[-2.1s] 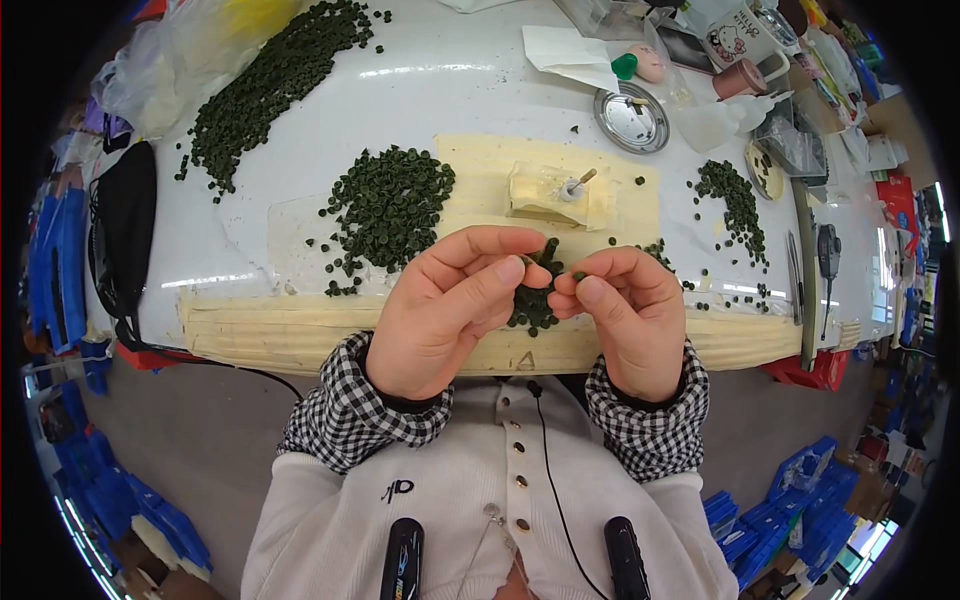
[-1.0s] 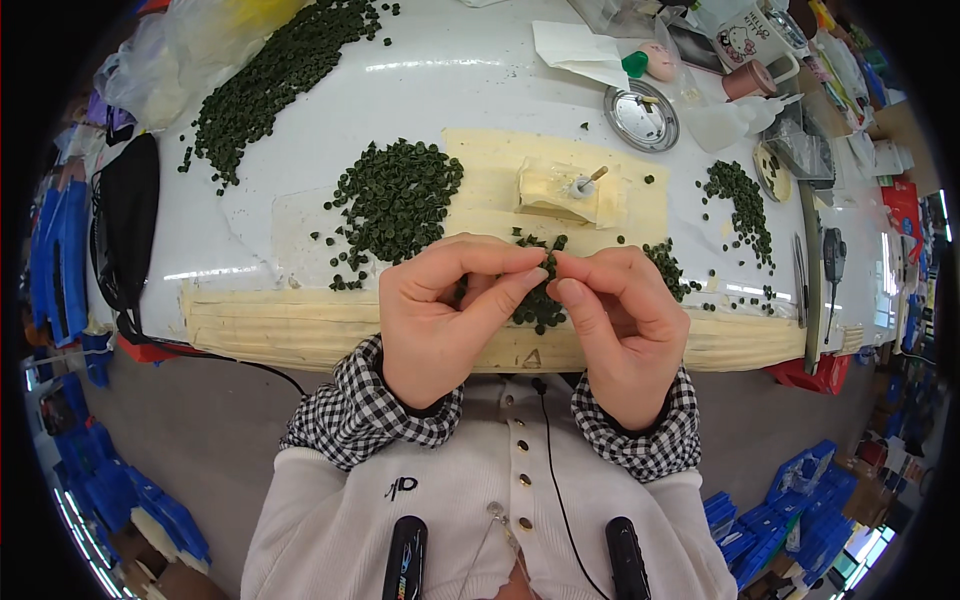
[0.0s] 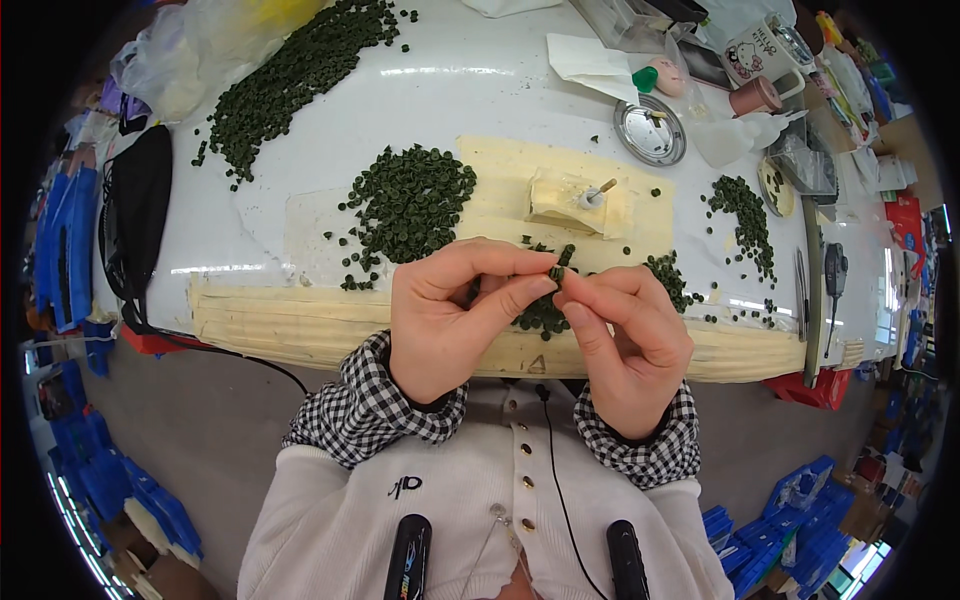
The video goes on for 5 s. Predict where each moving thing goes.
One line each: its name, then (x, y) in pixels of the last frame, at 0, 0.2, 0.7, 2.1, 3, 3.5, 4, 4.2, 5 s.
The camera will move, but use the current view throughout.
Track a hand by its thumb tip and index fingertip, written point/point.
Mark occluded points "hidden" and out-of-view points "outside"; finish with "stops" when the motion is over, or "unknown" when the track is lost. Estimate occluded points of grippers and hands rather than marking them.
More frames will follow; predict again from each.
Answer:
wooden-handled needle tool: (607, 186) (607, 186) (607, 186) (611, 248) (588, 194) stops
left hand: (536, 288)/(542, 259) (535, 290)/(543, 263) (534, 288)/(542, 264) (540, 288)/(543, 261) (532, 280)/(535, 255) (532, 282)/(540, 260) (521, 289)/(528, 266) (519, 291)/(522, 269) (436, 216)/(488, 239)
right hand: (566, 311)/(568, 274) (566, 313)/(568, 276) (576, 306)/(575, 271) (599, 247)/(603, 238) (608, 255)/(612, 225) (570, 308)/(561, 267) (660, 259)/(663, 240) (654, 259)/(658, 245) (652, 261)/(660, 254)

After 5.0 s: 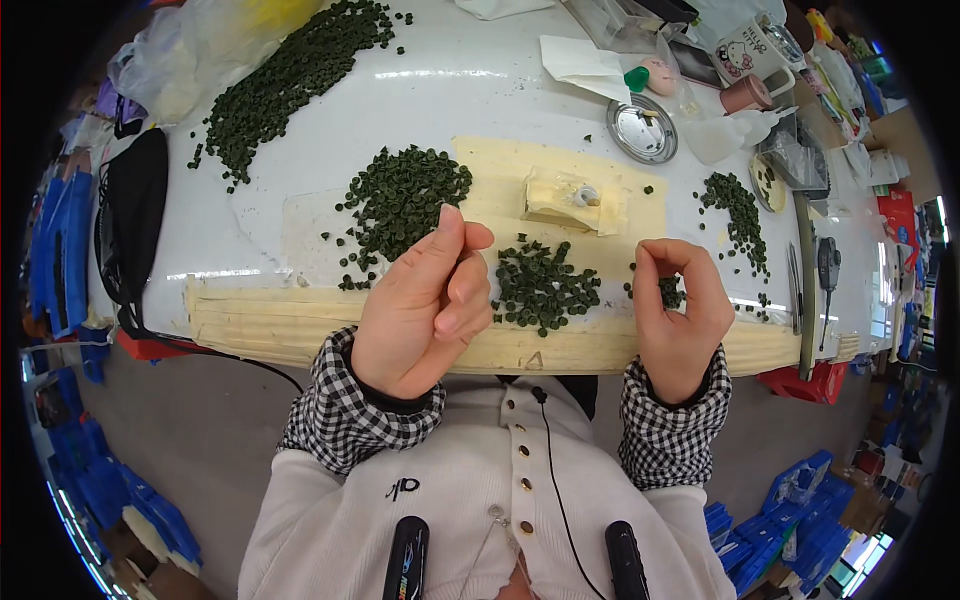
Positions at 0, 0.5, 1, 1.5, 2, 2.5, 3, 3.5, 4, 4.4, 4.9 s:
small dark green piece: hidden hidden (531, 260) (543, 272) (547, 275) (553, 282) (552, 278) (543, 276) (548, 278) stops
small dark green piece: hidden (590, 272) (588, 282) (576, 277) (569, 275) (563, 276) (556, 278) stops
left hand: (434, 213)/(486, 236) (495, 240)/(530, 236) (508, 260)/(536, 245) (522, 282)/(537, 259) (530, 290)/(541, 260) (534, 302)/(534, 278) (526, 296)/(536, 278) (527, 287)/(530, 262) (527, 292)/(537, 270) stops
right hand: (647, 257)/(655, 250) (608, 287)/(603, 270) (595, 286)/(585, 273) (577, 288)/(575, 272) (573, 286)/(571, 270) (568, 285)/(567, 269) (571, 299)/(563, 272) (571, 311)/(561, 274) stops

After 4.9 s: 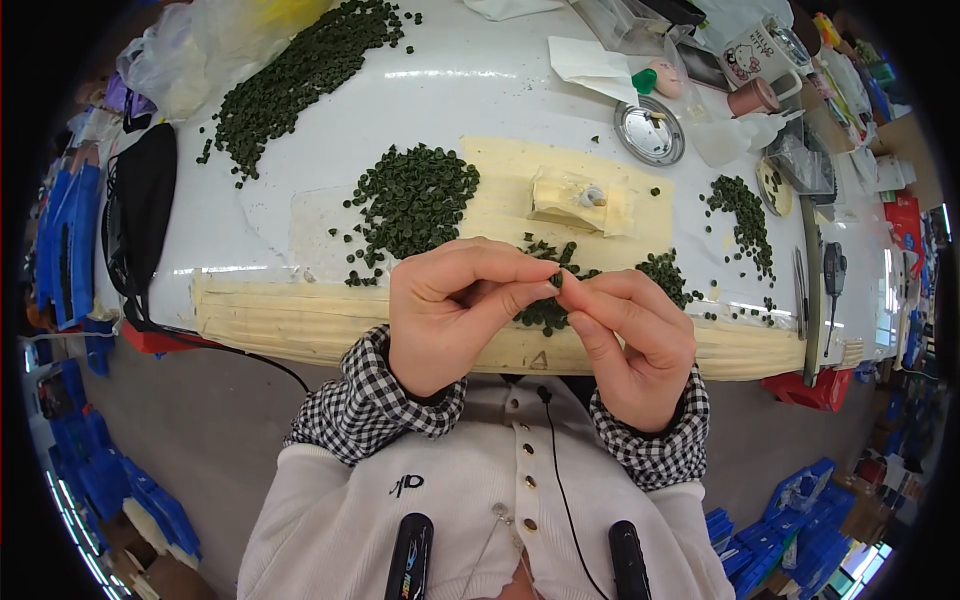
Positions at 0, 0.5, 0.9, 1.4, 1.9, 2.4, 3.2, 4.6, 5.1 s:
wooden-handled needle tool: (588, 192) (588, 192) (597, 189) (623, 259) (613, 262) (603, 185) (592, 192) stops
small dark green piece: (555, 280) (546, 263) (550, 263) (552, 269) (550, 271) (552, 268) (552, 279) hidden hidden
small dark green piece: (558, 280) (549, 263) (553, 263) (555, 269) (553, 271) (555, 268) (555, 279) hidden hidden
small dark green piece: hidden hidden hidden hidden hidden hidden hidden (510, 253) (539, 274)
small dark green piece: hidden hidden hidden hidden hidden hidden hidden (626, 278) (589, 283)
left hand: (533, 292)/(544, 270) (522, 278)/(530, 255) (522, 280)/(529, 255) (526, 284)/(536, 262) (529, 285)/(536, 264) (531, 282)/(537, 260) (530, 289)/(537, 269) (501, 252)/(540, 227) (512, 270)/(554, 253)
right hand: (575, 315)/(567, 276) (621, 256)/(631, 215) (616, 210)/(624, 185) (608, 260)/(608, 245) (600, 260)/(605, 246) (617, 194)/(625, 179) (585, 302)/(587, 266) (635, 290)/(631, 268) (597, 291)/(582, 264)

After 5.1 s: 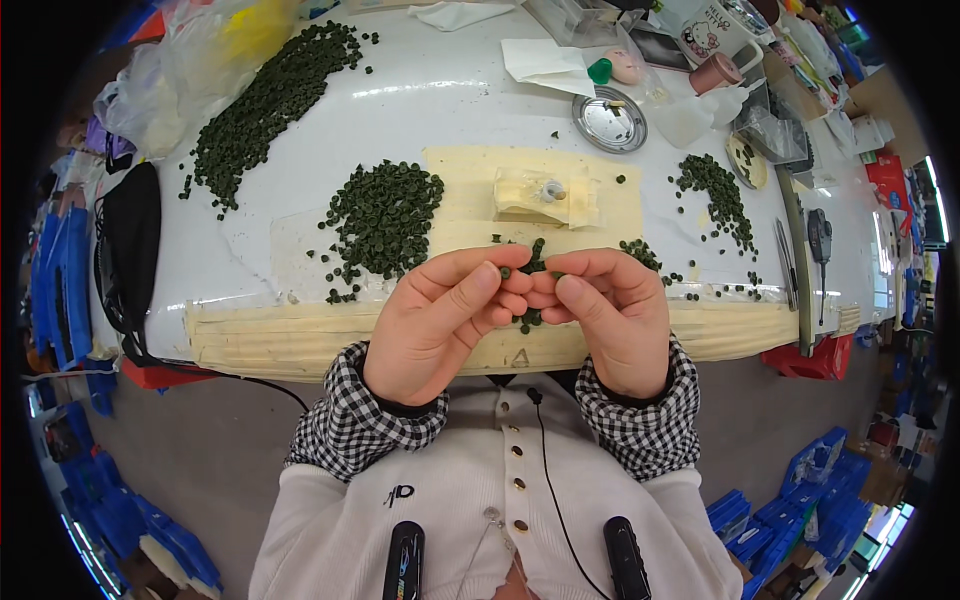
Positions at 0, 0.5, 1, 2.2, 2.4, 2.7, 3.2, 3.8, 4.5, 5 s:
small dark green piece: (504, 273) (519, 285) (527, 290) (519, 281) (520, 277) (522, 280) (524, 282) (520, 279) (519, 281) (510, 267)
small dark green piece: (557, 276) (553, 282) (535, 288) (524, 281) (525, 277) (527, 279) (527, 282) (525, 279) (522, 281) (513, 267)
left hand: (476, 271)/(517, 251) (504, 297)/(517, 261) (512, 303)/(518, 280) (503, 291)/(512, 274) (502, 293)/(513, 270) (501, 296)/(513, 272) (506, 296)/(517, 273) (503, 295)/(506, 270) (500, 296)/(506, 277) (494, 285)/(496, 262)
right hand: (565, 283)/(547, 259) (557, 293)/(550, 271) (543, 301)/(542, 282) (533, 306)/(530, 280) (534, 307)/(530, 276) (533, 307)/(530, 275) (537, 309)/(528, 278) (539, 308)/(530, 275) (537, 308)/(526, 279) (575, 210)/(581, 186)

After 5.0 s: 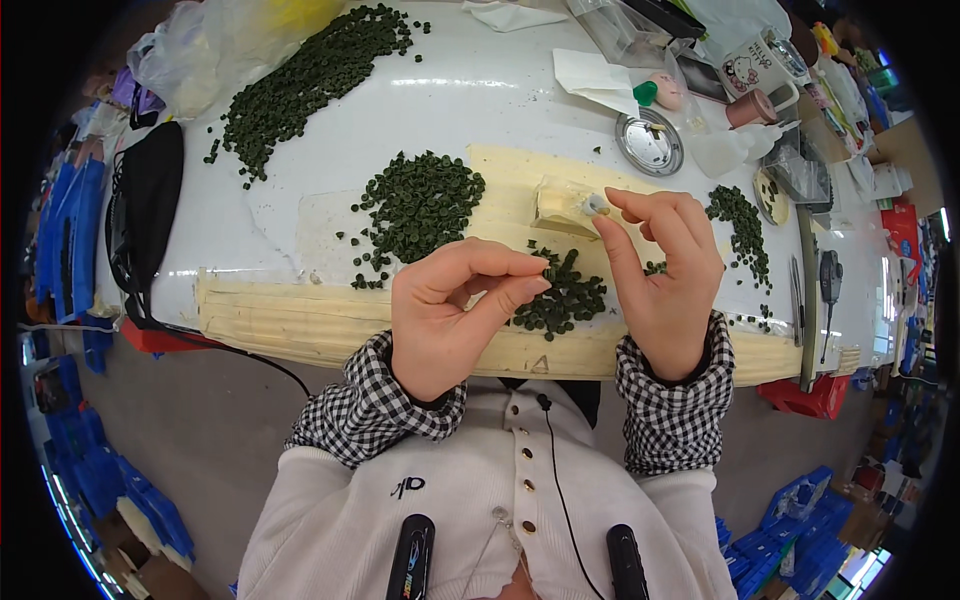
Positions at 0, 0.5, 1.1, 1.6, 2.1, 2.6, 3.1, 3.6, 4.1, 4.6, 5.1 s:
wooden-handled needle tool: (594, 201) (633, 268) (603, 271) (601, 192) (588, 193) (612, 206) stops
left hand: (528, 290)/(533, 268) (531, 294)/(536, 271) (534, 298)/(540, 275) (532, 297)/(540, 273) (526, 291)/(533, 271) (525, 288)/(532, 263) (523, 289)/(538, 271) (530, 293)/(538, 272) (530, 300)/(542, 277) (516, 276)/(527, 254) (435, 258)/(394, 212)
right hand: (613, 226)/(622, 204) (620, 265)/(640, 249) (599, 278)/(607, 261) (613, 195)/(629, 193) (601, 198)/(617, 190) (570, 303)/(565, 265) (565, 314)/(558, 276) (569, 315)/(560, 277) (570, 322)/(561, 283) (620, 298)/(618, 270) (622, 317)/(619, 291)

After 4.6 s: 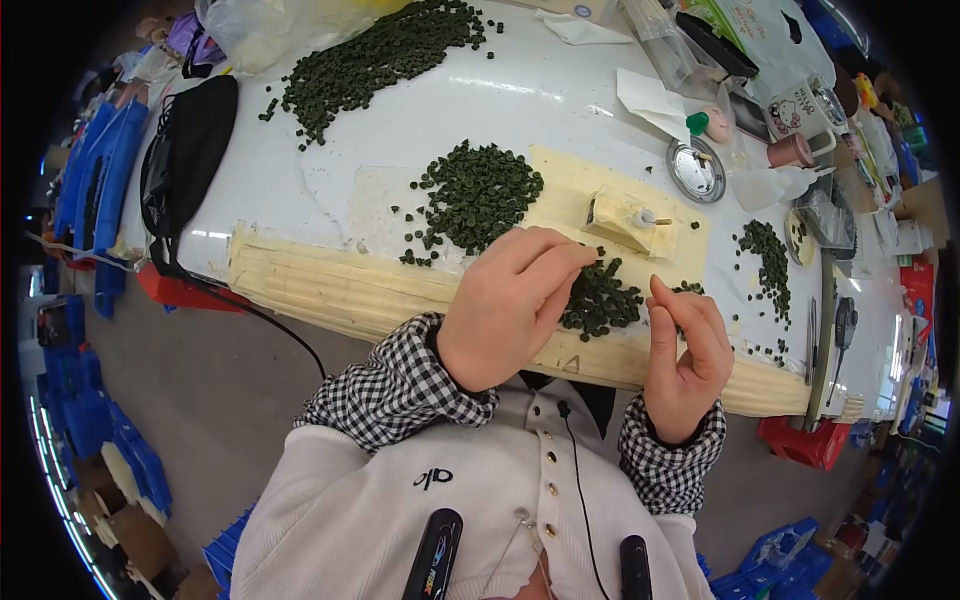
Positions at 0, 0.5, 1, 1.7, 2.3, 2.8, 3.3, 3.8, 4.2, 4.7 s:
handful of dark green pieces: hidden hidden (441, 222) (392, 185) (399, 191) (471, 239) hidden hidden hidden hidden
small dark green piece: hidden hidden hidden hidden hidden hidden (540, 248) (562, 269) (592, 290) (607, 301)
small dark green piece: hidden hidden hidden hidden hidden hidden (692, 291) (692, 308) (656, 315) (643, 309)
left hand: (566, 273)/(580, 254) (486, 246)/(455, 194) (445, 237)/(440, 211) (377, 175)/(399, 161) (386, 177)/(408, 160) (457, 202)/(499, 200) (521, 245)/(553, 232) (543, 266)/(570, 253) (572, 288)/(595, 275) (585, 301)/(605, 292)
right hand: (658, 309)/(660, 283) (657, 328)/(658, 303) (655, 326)/(659, 304) (652, 329)/(655, 307) (717, 312)/(723, 303) (682, 292)/(690, 290) (701, 298)/(700, 283) (706, 314)/(688, 288) (661, 324)/(656, 295) (640, 322)/(637, 293)

